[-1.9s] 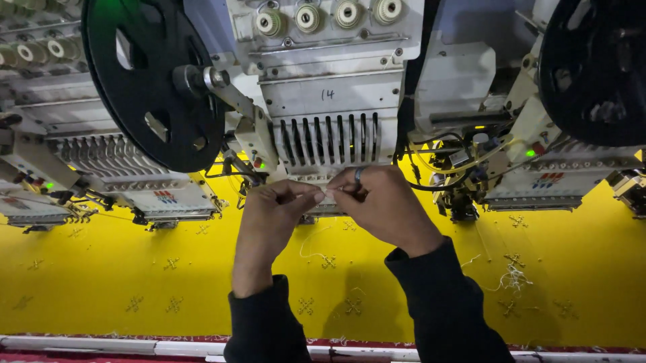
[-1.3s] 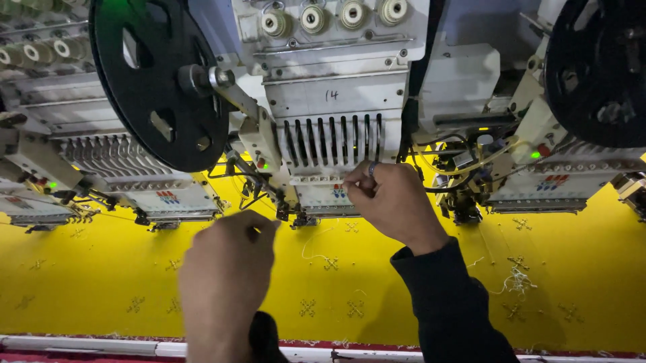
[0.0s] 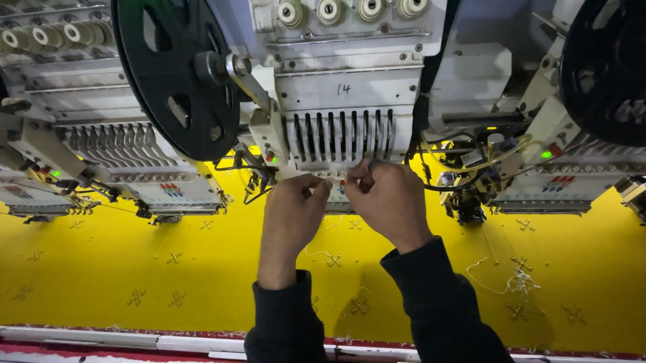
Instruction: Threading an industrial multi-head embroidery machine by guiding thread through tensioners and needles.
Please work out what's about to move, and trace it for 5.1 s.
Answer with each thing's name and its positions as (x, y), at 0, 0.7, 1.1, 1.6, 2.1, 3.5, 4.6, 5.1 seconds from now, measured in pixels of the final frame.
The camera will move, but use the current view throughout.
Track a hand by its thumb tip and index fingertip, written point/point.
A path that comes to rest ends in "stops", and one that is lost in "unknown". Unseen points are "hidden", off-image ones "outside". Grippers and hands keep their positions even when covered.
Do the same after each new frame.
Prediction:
white embroidery thread: (337, 180) (336, 179) (337, 178) (336, 174) (335, 176) (315, 212) (333, 216) (308, 214)
left hand: (325, 183)/(325, 182) (326, 179)/(338, 169) (328, 176)/(326, 171) (327, 177)/(325, 170) (325, 180)/(326, 177) (266, 199)/(273, 229) (333, 217)/(332, 231) (256, 210)/(268, 229)
right hand: (348, 180)/(350, 178) (349, 186)/(350, 180) (351, 194)/(348, 184) (361, 198)/(347, 183) (356, 201)/(343, 183) (333, 208)/(328, 201) (336, 203)/(332, 203) (333, 222)/(328, 217)

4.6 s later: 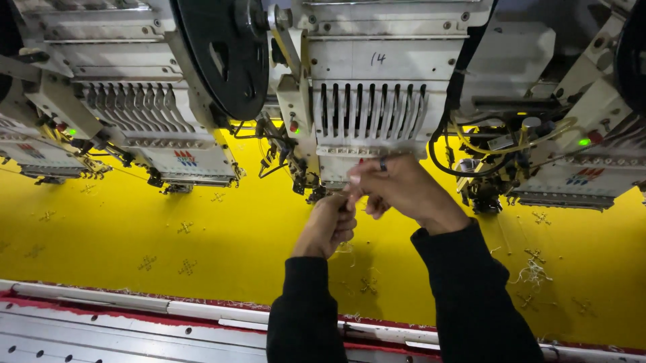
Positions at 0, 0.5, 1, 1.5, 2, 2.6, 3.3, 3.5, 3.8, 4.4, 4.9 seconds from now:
white embroidery thread: (348, 194) (325, 189) (341, 185) (362, 192) (365, 185) (363, 189) (337, 182) (336, 190) (334, 201) (329, 182) (331, 177)
left hand: (346, 196)/(346, 210) (271, 182)/(283, 202) (329, 181)/(322, 201) (356, 171)/(364, 182) (357, 176)/(360, 182) (359, 174)/(363, 178) (279, 185)/(281, 196) (297, 185)/(296, 196) (312, 175)/(320, 183) (273, 179)/(285, 209) (316, 170)/(325, 195)
right hand: (355, 179)/(349, 180) (351, 198)/(344, 194) (352, 181)/(351, 175) (366, 211)/(362, 212) (365, 215)/(368, 219) (361, 221)/(365, 223) (367, 185)/(365, 171) (352, 189)/(343, 173) (338, 226)/(343, 234) (349, 178)/(346, 173) (350, 169)/(340, 163)

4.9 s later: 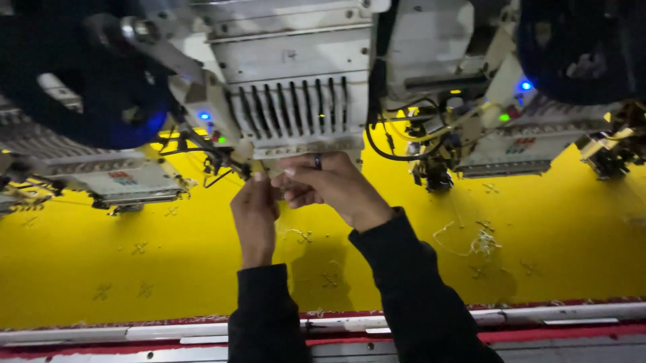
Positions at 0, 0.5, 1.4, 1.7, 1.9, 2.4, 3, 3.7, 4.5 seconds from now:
white embroidery thread: (271, 179) (300, 182) (298, 196) (290, 194) (286, 187) (283, 127) (286, 121) (278, 119) (287, 183)
left hand: (256, 173)/(269, 198) (304, 192)/(316, 200) (296, 195)/(302, 213) (294, 192)/(294, 200) (289, 194)/(285, 184) (275, 135)/(274, 118) (276, 126)/(268, 102) (276, 126)/(273, 133) (281, 173)/(285, 202)
right hand: (286, 171)/(278, 163) (296, 171)/(294, 177) (301, 194)/(317, 205) (294, 186)/(313, 200) (295, 178)/(309, 193) (296, 126)/(293, 123) (295, 126)/(298, 118) (291, 126)/(289, 114) (296, 192)/(301, 200)

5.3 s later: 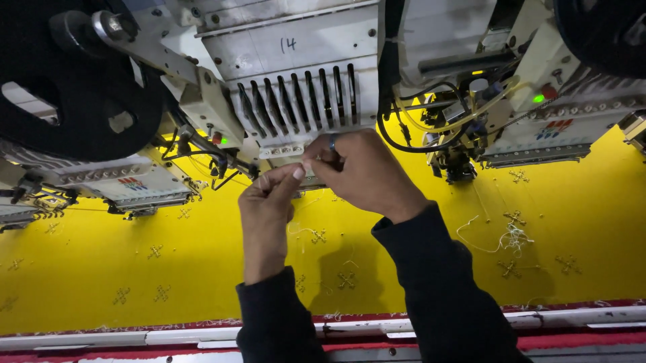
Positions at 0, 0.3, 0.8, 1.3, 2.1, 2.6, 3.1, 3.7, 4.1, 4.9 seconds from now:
white embroidery thread: (302, 166) (303, 156) (303, 156) (301, 161) (322, 192) (322, 192) (323, 190) (321, 193) (319, 207) (321, 201)
left hand: (302, 172)/(302, 168) (293, 162)/(306, 153) (295, 159)/(306, 161) (302, 161)/(305, 171) (321, 194)/(306, 208) (319, 191)/(307, 200) (320, 192)/(307, 200) (319, 191)/(314, 200) (318, 204)/(319, 210) (315, 199)/(318, 202)
right hand: (310, 158)/(305, 162) (312, 148)/(307, 142) (310, 149)/(306, 144) (306, 151)/(312, 162) (325, 172)/(334, 184) (328, 179)/(336, 192) (328, 178)/(336, 191) (327, 184)/(329, 190) (324, 209)/(323, 214) (328, 201)/(330, 198)

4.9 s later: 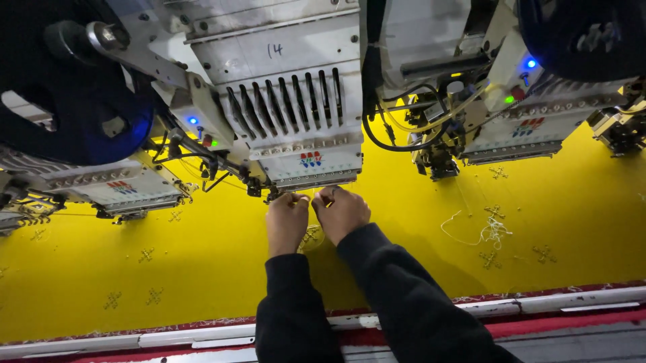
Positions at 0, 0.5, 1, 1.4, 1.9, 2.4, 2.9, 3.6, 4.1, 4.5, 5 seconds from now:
white embroidery thread: (310, 201) (309, 197) (308, 197) (308, 197) (308, 196) (310, 195) (311, 195) (310, 195) (315, 195) (314, 196) (286, 217)
left hand: (304, 198)/(307, 201) (306, 197)/(307, 211) (308, 195)/(309, 208) (305, 195)/(308, 209) (305, 195)/(308, 205) (306, 195)/(307, 197) (305, 195)/(306, 196) (307, 193)/(316, 198) (312, 191)/(313, 193) (309, 194)/(306, 197) (240, 206)/(241, 207)

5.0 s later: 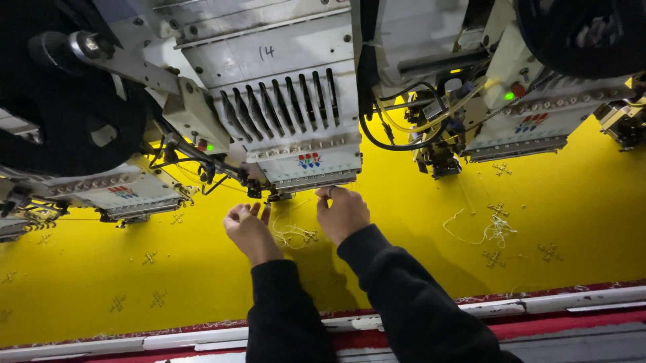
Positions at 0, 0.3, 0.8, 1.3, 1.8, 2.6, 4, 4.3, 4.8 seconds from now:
white embroidery thread: (286, 218) (302, 214) (304, 211) (301, 218) (301, 208) (300, 202) (303, 165) (299, 177) (336, 274)
left hand: (240, 207)/(240, 209) (289, 203)/(289, 203) (304, 208)/(310, 212) (311, 215)/(314, 219) (314, 213)/(327, 214) (315, 213)/(324, 215) (303, 177)/(312, 181) (306, 200)/(300, 224) (407, 308)/(399, 319)
right hand: (321, 199)/(322, 195) (318, 202)/(318, 194) (312, 201)/(304, 197) (305, 189)/(299, 206) (304, 195)/(292, 191) (307, 194)/(292, 192) (309, 148)/(299, 135) (304, 155)/(292, 146) (307, 148)/(300, 141)

